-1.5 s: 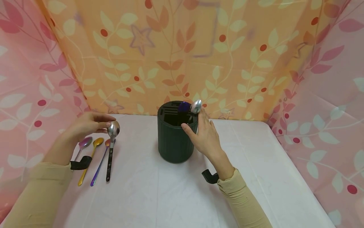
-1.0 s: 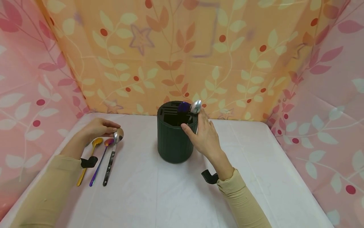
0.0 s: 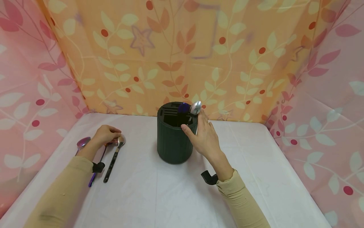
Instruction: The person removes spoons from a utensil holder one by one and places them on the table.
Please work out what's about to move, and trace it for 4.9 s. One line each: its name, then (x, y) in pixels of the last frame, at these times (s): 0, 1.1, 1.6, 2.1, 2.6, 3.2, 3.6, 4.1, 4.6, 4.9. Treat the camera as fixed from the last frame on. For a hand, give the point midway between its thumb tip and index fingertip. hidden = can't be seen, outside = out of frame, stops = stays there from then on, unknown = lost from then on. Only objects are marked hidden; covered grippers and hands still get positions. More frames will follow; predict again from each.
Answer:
dark purple long spoon: (183, 111) (183, 111) (183, 111) (183, 111) (183, 111) (184, 110) (182, 111) (174, 107) (162, 103) (156, 102)
left hand: (119, 134) (120, 133) (127, 113) (150, 101) (175, 105) (183, 107) (178, 107) (168, 102) (154, 95) (143, 91)

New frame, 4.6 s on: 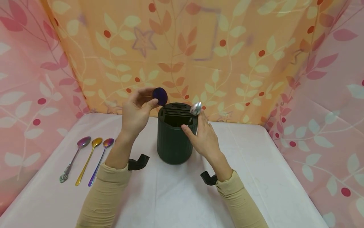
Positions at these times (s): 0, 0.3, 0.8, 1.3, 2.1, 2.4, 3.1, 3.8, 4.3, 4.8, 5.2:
dark purple long spoon: (163, 103) (157, 103) (143, 96) (125, 95) (123, 129) (127, 141) (129, 152) (130, 155) stops
left hand: (155, 95) (145, 91) (121, 84) (98, 84) (115, 106) (124, 116) (130, 129) (131, 134) (130, 136) stops

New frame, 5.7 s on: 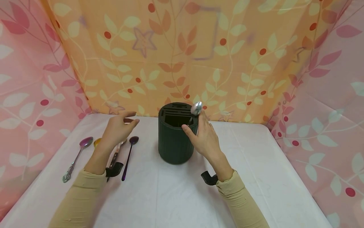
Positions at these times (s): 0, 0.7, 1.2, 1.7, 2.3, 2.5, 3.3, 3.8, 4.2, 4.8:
silver spoon with pink handle: (193, 117) (193, 117) (193, 117) (193, 117) (194, 115) (193, 114) (176, 109) (164, 101) (149, 96) (127, 101)
left hand: (135, 116) (167, 103) (187, 103) (193, 105) (191, 105) (189, 104) (168, 94) (148, 86) (128, 82) (108, 86)

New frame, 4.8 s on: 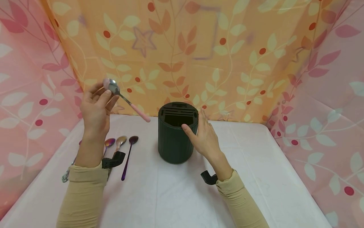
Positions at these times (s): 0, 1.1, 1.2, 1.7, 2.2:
silver spoon with pink handle: (127, 101) (144, 143) (144, 145) (144, 153) (144, 157)
left hand: (107, 85) (138, 125) (139, 127) (142, 134) (145, 140)

